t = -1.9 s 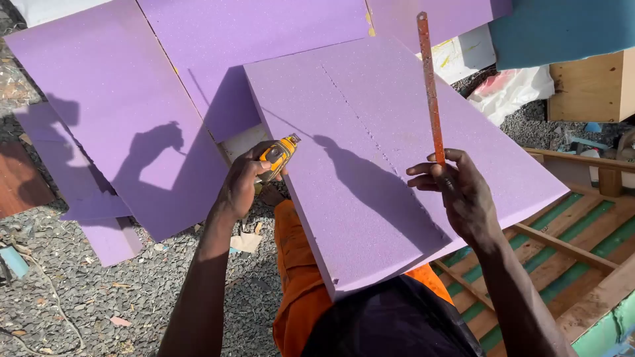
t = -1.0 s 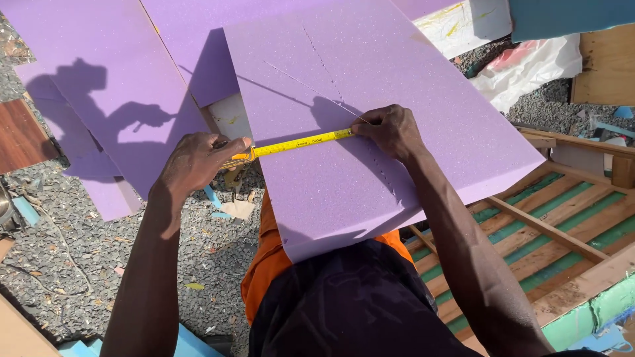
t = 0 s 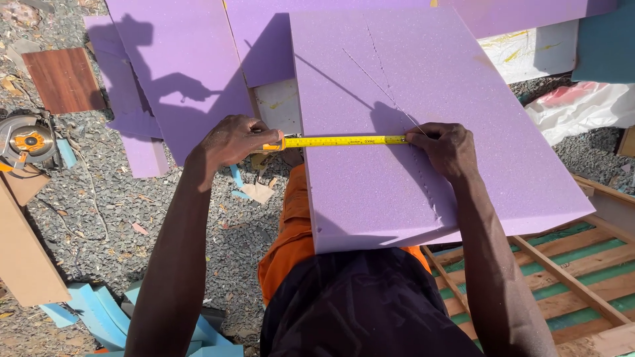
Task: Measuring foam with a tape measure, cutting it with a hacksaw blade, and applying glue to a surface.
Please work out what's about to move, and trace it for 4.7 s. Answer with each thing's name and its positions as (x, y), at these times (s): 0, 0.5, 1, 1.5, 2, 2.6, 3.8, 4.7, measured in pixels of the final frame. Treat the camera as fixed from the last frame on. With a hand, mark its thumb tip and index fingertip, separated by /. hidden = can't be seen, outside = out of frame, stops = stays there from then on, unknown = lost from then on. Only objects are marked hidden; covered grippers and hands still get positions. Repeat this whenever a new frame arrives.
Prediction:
yellow and black tape measure: (272, 144) (282, 140) (290, 137) (294, 136) (294, 136) (285, 182) (294, 213) (302, 210)
orange hacksaw blade: (385, 91) (388, 90) (408, 80) (410, 74) (408, 80) (439, 125) (456, 146) (457, 148)
left hand: (278, 145)/(272, 149) (298, 144)/(293, 137) (298, 139)/(299, 135) (300, 138)/(301, 136) (298, 138)/(302, 136) (291, 181)/(291, 182) (300, 214)/(307, 208) (303, 207)/(307, 207)
right hand: (414, 138)/(411, 132) (414, 136)/(413, 133) (429, 126)/(427, 123) (431, 123)/(427, 120) (430, 127)/(426, 123) (476, 187)/(467, 181) (471, 201)/(478, 201) (460, 202)/(465, 196)

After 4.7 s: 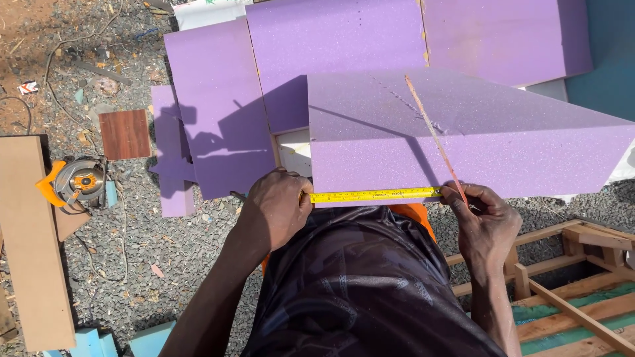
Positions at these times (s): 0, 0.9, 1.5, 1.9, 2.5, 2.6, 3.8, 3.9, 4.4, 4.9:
yellow and black tape measure: (306, 198) (303, 122) (294, 137) (296, 142) (296, 145) (295, 145) (296, 151) (295, 152) (297, 106) (296, 88)
orange hacksaw blade: (437, 141) (410, 69) (429, 111) (454, 64) (482, 79) (481, 72) (426, 176) (429, 176) (399, 126) (389, 110)
left hand: (307, 198)/(311, 201) (306, 124)/(310, 128) (310, 135)/(308, 134) (315, 139)/(312, 138) (306, 139)/(311, 138) (306, 138)/(311, 138) (316, 147)/(313, 148) (314, 150)/(313, 151) (309, 104)/(308, 102) (302, 87)/(307, 91)
right hand: (445, 188)/(451, 184) (435, 120)/(436, 114) (453, 144)/(453, 145) (462, 108)/(457, 112) (476, 86)/(480, 62) (496, 68)/(470, 56) (402, 133)/(401, 130) (401, 128)/(399, 128) (383, 93)/(381, 87) (373, 78)/(374, 79)

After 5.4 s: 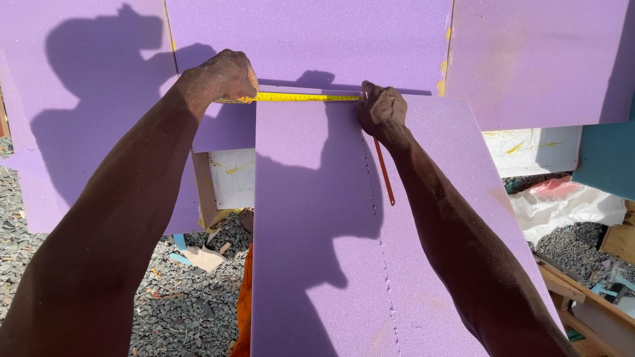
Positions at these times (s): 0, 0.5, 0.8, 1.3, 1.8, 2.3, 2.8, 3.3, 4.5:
yellow and black tape measure: (236, 98) (238, 99) (236, 100) (234, 102) (234, 118) (231, 175) (216, 240) outside outside
orange hacksaw blade: (379, 151) (381, 149) (381, 149) (386, 150) (392, 162) (421, 222) (457, 309) outside hidden
left hand: (246, 95)/(253, 103) (246, 95)/(256, 101) (242, 92)/(243, 90) (250, 98)/(257, 101) (247, 112)/(255, 117) (253, 174)/(257, 170) (239, 244)/(243, 233) outside outside
right hand: (364, 97)/(364, 100) (366, 98)/(367, 103) (366, 99)/(367, 103) (368, 99)/(367, 102) (367, 111)/(362, 98) (375, 180)/(371, 160) (397, 257)/(388, 233) outside/(414, 352) outside

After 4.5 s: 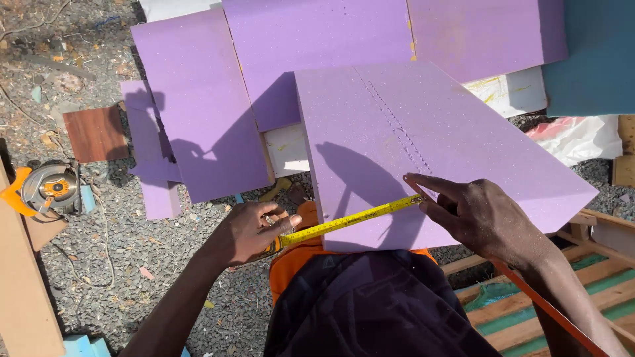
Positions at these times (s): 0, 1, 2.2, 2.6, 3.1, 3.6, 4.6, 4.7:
yellow and black tape measure: (264, 246) (217, 133) (229, 143) stops
orange hacksaw blade: (511, 275) (400, 208) (360, 83) (356, 72) (361, 90) (363, 95) (376, 115) (371, 108)
thick purple foam block: (422, 159) (422, 159) (395, 169) (394, 165) (397, 167) (401, 172) stops
left hand: (297, 221)/(286, 219) (217, 124)/(203, 127) (350, 98)/(351, 77) (359, 87)/(354, 77) (357, 90)/(352, 78) (356, 92)/(352, 81) (361, 108)/(362, 101) (360, 108)/(361, 102)
right hand: (422, 204)/(406, 175) (379, 169)/(380, 189) (374, 110)/(375, 105) (368, 85)/(367, 93) (373, 104)/(372, 110) (377, 114)/(376, 113) (389, 130)/(384, 130) (381, 119)/(380, 120)

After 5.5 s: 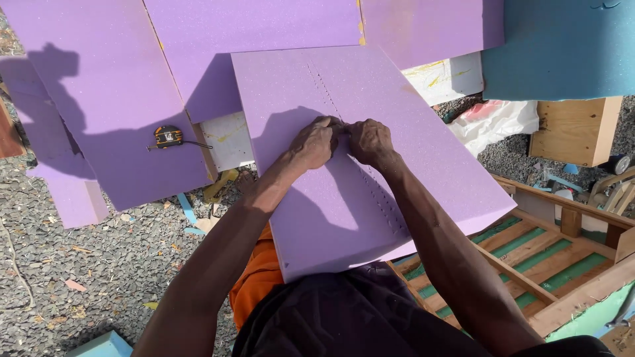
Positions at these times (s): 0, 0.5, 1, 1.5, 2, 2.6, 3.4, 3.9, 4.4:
orange hacksaw blade: (345, 126) (356, 144) (374, 170) (375, 182) (387, 200) (392, 206) (407, 221) (426, 260) (431, 149)
thick purple foam block: (359, 159) (359, 163) (360, 163) (356, 160) (359, 165) (362, 165) (378, 183) (393, 190) (408, 144)
left hand: (327, 141)/(334, 136) (336, 136)/(340, 135) (350, 161)/(358, 159) (348, 162)/(355, 164) (347, 158)/(351, 161) (353, 166)/(363, 169) (365, 180)/(374, 193) (398, 276)/(411, 220) (373, 170)/(401, 114)
right hand: (349, 130)/(348, 135) (361, 155)/(360, 158) (391, 183)/(379, 171) (401, 209)/(389, 205) (416, 229)/(402, 224) (420, 236)/(408, 231) (421, 247)/(408, 235) (446, 300)/(431, 280) (446, 213)/(436, 186)

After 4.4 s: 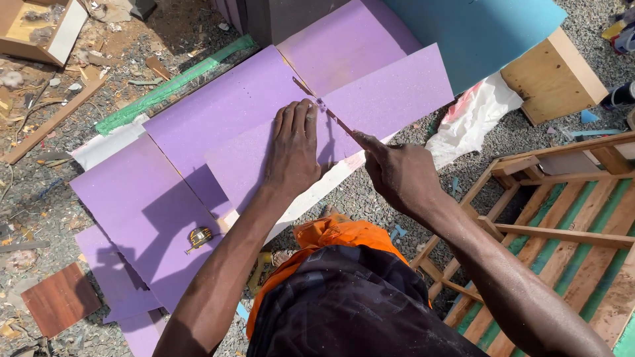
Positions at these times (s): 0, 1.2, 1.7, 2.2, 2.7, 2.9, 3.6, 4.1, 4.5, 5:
orange hacksaw blade: (332, 116) (306, 73) (299, 84) (323, 115) (302, 86) (312, 109) (294, 91) (298, 105) (304, 126) (299, 128)
thick purple foam block: (332, 129) (305, 68) (292, 59) (298, 57) (299, 60) (292, 54) (285, 54) (288, 59) (283, 64) (280, 61)
left hand: (323, 161)/(312, 111) (296, 83)/(286, 60) (284, 72)/(274, 51) (320, 74)/(284, 39) (283, 59)/(293, 33) (278, 53)/(290, 24) (266, 48)/(286, 23) (276, 51)/(291, 29) (267, 53)/(285, 28) (264, 44)/(283, 36)
right hand: (371, 153)/(355, 140) (324, 97)/(335, 130) (313, 110)/(319, 140) (341, 142)/(350, 175) (302, 96)/(314, 114) (330, 144)/(339, 166) (300, 109)/(313, 120) (305, 126)/(315, 141) (319, 155)/(328, 172) (314, 158)/(319, 176)

